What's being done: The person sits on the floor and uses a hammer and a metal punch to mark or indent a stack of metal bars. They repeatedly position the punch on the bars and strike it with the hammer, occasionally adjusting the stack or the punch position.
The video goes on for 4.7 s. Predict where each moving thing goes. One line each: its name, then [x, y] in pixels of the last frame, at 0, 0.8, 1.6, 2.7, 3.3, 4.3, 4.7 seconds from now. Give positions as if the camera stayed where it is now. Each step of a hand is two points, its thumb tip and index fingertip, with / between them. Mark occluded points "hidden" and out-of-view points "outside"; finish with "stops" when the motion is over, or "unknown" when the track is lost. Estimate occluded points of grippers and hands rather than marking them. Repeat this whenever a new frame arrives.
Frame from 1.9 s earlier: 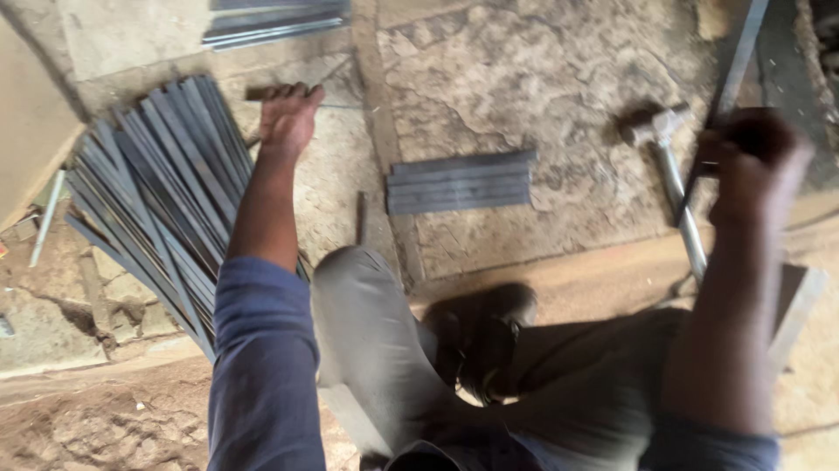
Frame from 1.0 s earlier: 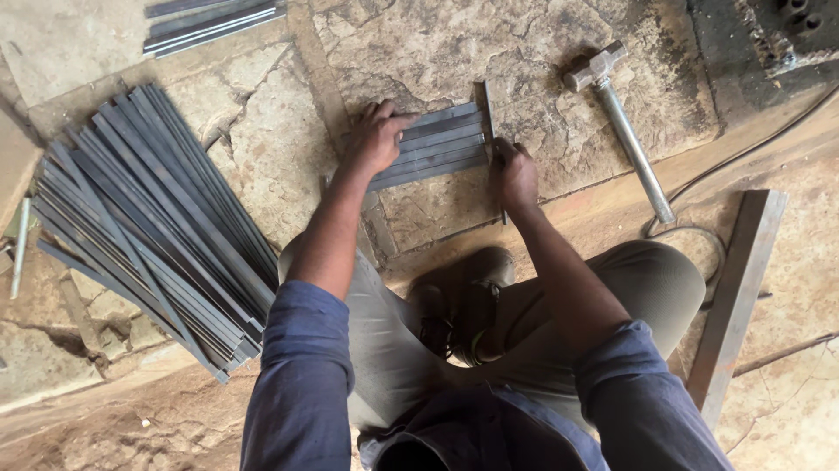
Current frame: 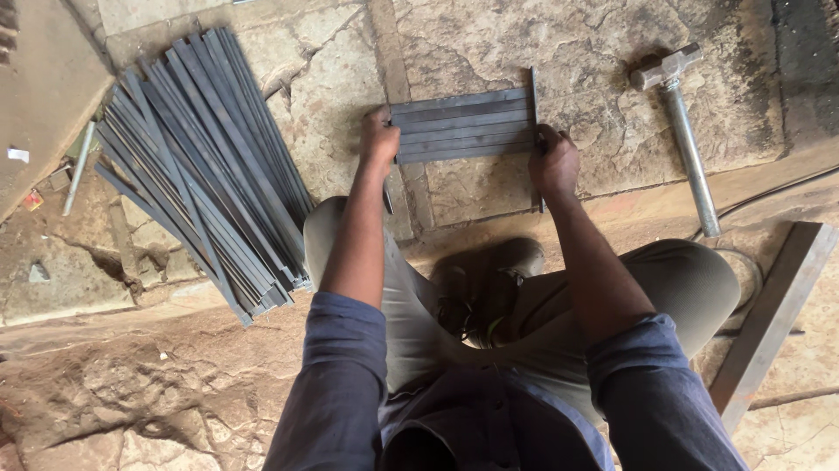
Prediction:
steel-handled hammer: [684, 137] [684, 137] [684, 137] [684, 137] [686, 129] [522, 185] [463, 225]
pointed metal punch: [385, 167] [371, 165] [371, 165] [367, 174] [375, 167] [377, 114] [379, 107]
single flat metal bar: [536, 139] [578, 120] [589, 118] stops
left hand: [393, 129]/[394, 105] [453, 161]/[451, 111] [454, 163]/[458, 116] [384, 117]/[373, 114] [376, 159]/[363, 149] [379, 105]/[357, 101] [391, 103]/[376, 96]
right hand: [541, 143]/[537, 127] [579, 130]/[579, 112] [474, 162]/[472, 104] [645, 112]/[653, 83] [685, 142]/[693, 124] [492, 190]/[501, 182] [459, 255]/[452, 229]

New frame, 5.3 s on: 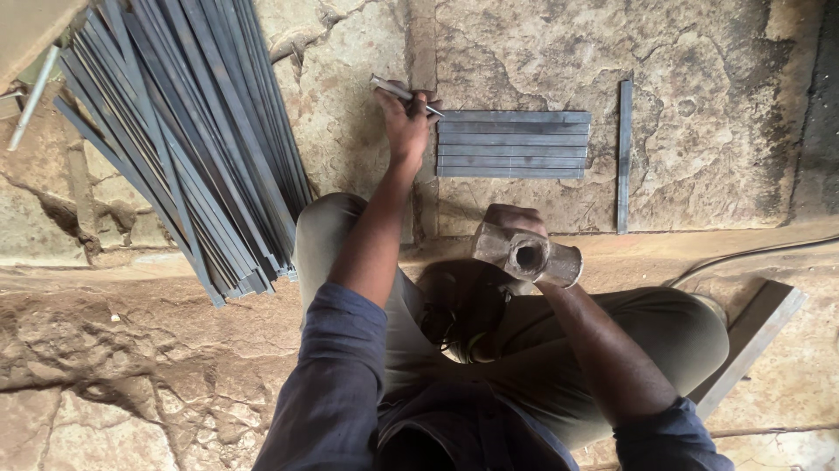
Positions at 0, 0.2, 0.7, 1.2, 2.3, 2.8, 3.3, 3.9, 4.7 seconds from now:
steel-handled hammer: [522, 243] [518, 246] [515, 248] [514, 248] [710, 148] [540, 174] [501, 260] [497, 263] [507, 257]
pointed metal punch: [406, 97] [407, 97] [406, 96] [410, 93] [446, 95] [448, 99] [415, 98] [413, 97] [425, 94]
left hand: [419, 94]/[402, 83] [419, 93]/[402, 84] [419, 93]/[399, 84] [422, 91]/[392, 78] [458, 100]/[453, 80] [456, 101]/[451, 85] [428, 99]/[406, 84] [426, 99]/[412, 88] [438, 100]/[421, 81]
right hand: [496, 271]/[489, 242] [488, 266]/[486, 244] [481, 265]/[484, 246] [477, 264]/[483, 244] [649, 177]/[616, 185] [510, 191]/[522, 201] [480, 256]/[489, 262] [475, 255]/[485, 263] [494, 244]/[493, 251]

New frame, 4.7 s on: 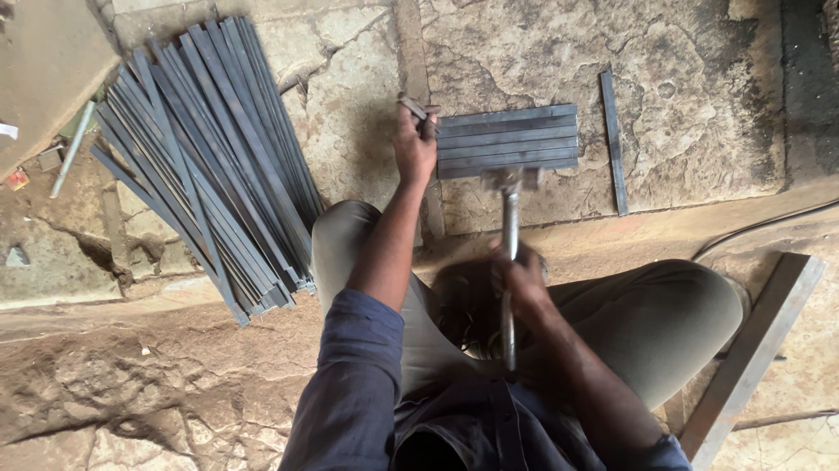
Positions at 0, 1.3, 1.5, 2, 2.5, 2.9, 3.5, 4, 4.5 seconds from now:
steel-handled hammer: [509, 255] [511, 248] [499, 225] [493, 205] [488, 232] [491, 243] [493, 242] [494, 244] [510, 241]
pointed metal punch: [418, 111] [434, 150] [418, 139] [399, 95] [400, 99] [409, 121] [410, 120] [413, 120] [424, 118]
left hand: [431, 115]/[414, 100] [444, 134]/[414, 126] [431, 125]/[395, 113] [406, 76]/[386, 68] [412, 99]/[372, 95] [425, 120]/[383, 119] [426, 119]/[383, 118] [427, 121]/[385, 117] [437, 124]/[421, 107]
right hand: [495, 244]/[495, 251] [518, 235]/[509, 239] [517, 197]/[504, 201] [498, 183]/[479, 188] [481, 218]/[480, 215] [482, 227]/[483, 221] [484, 227]/[485, 221] [484, 228]/[484, 226] [514, 217]/[498, 229]

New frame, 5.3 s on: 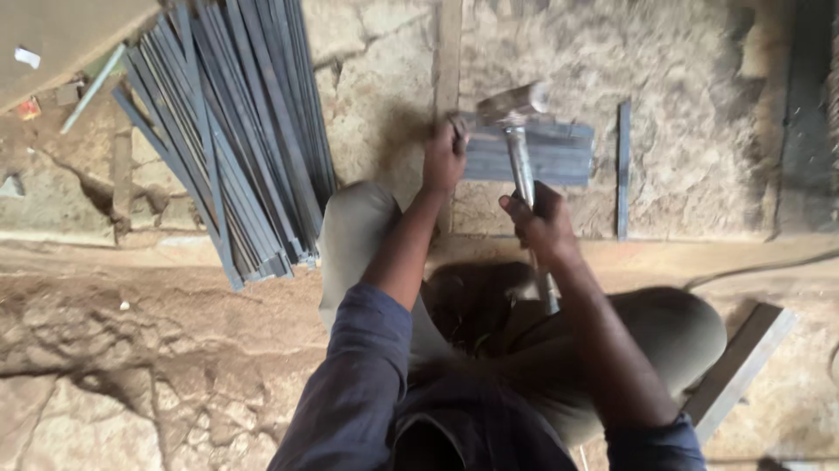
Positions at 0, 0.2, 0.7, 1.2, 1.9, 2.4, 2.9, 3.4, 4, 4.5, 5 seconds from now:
steel-handled hammer: [527, 186] [522, 240] [512, 254] [513, 254] [526, 243] [587, 172] [520, 262] [507, 256] [509, 257] [555, 226] [525, 186]
pointed metal punch: [459, 131] [428, 126] [426, 131] [426, 129] [448, 129] [472, 153] [418, 134] [424, 135] [427, 135] [451, 138] [469, 157]
left hand: [460, 133]/[454, 120] [445, 130]/[425, 117] [442, 133]/[429, 125] [441, 132]/[427, 120] [457, 133]/[447, 116] [471, 157]/[470, 141] [436, 136]/[411, 120] [440, 139]/[427, 128] [441, 140]/[429, 128] [460, 146]/[457, 137] [473, 155]/[472, 144]
right hand: [506, 200]/[512, 204] [505, 236]/[507, 245] [502, 237]/[504, 248] [501, 237]/[502, 247] [526, 240]/[520, 248] [562, 187]/[561, 193] [502, 253]/[507, 262] [488, 247]/[492, 255] [489, 248]/[493, 256] [539, 235]/[536, 243] [529, 192]/[545, 184]

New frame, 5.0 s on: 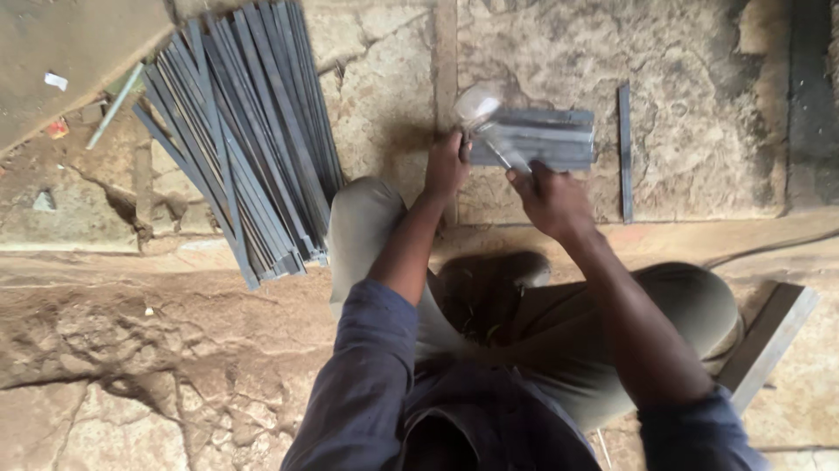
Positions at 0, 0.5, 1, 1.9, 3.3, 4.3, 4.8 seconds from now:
steel-handled hammer: [518, 164] [510, 238] [510, 232] [510, 232] [555, 193] [599, 218] [603, 219]
pointed metal punch: [465, 144] [409, 124] [423, 136] [425, 137] [423, 140] [484, 139] [497, 144]
left hand: [469, 141]/[467, 130] [425, 126]/[412, 120] [437, 140]/[426, 131] [437, 140]/[428, 131] [431, 145]/[420, 133] [499, 173]/[491, 128] [506, 175]/[503, 141]
right hand: [521, 169]/[538, 161] [515, 219]/[502, 242] [521, 212]/[503, 234] [522, 213]/[502, 235] [532, 204]/[530, 204] [594, 194]/[597, 203] [597, 193]/[601, 206]

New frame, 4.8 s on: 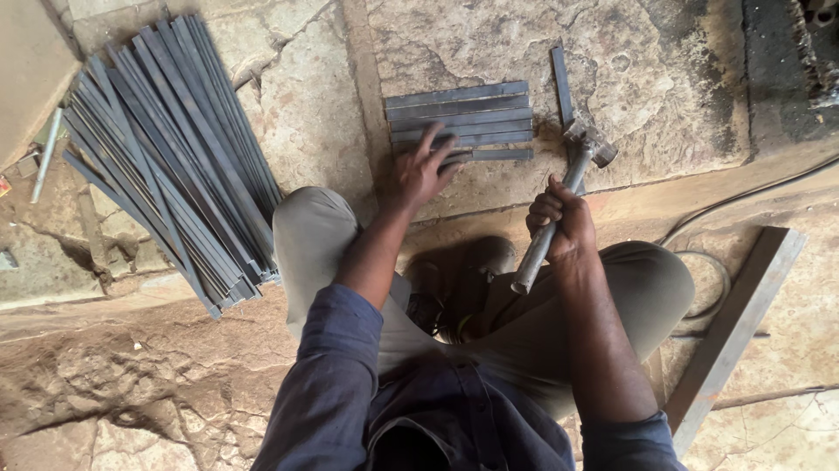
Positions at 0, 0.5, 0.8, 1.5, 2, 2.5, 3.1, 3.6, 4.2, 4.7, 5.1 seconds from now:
steel-handled hammer: [560, 207] [559, 208] [558, 207] [549, 206] [540, 203] [576, 152] [613, 122] [612, 141] stops
pointed metal punch: [443, 141] [452, 147] [441, 125] [455, 133] [453, 128] [402, 148] [303, 191] [330, 193] stops
stack of short flat metal bars: [460, 124] [458, 125] [459, 121] [457, 124] [461, 129] [460, 131] [461, 135] [466, 145] stops
left hand: [464, 167]/[455, 133] [462, 166]/[461, 148] [461, 159]/[451, 110] [456, 163]/[455, 90] [458, 157]/[459, 98] [410, 152]/[405, 136] [366, 155]/[367, 141] [415, 138]/[412, 133] [417, 138]/[408, 127] [427, 153]/[418, 137] [417, 146]/[418, 139]
right hand: [556, 177]/[561, 191] [554, 180]/[557, 195] [552, 179]/[556, 194] [541, 182]/[546, 194] [525, 184]/[531, 192] [568, 140]/[567, 142] [604, 151]/[623, 125] [536, 137]/[529, 122] [536, 135]/[528, 121] [529, 143]/[529, 123] [537, 135]/[533, 120]

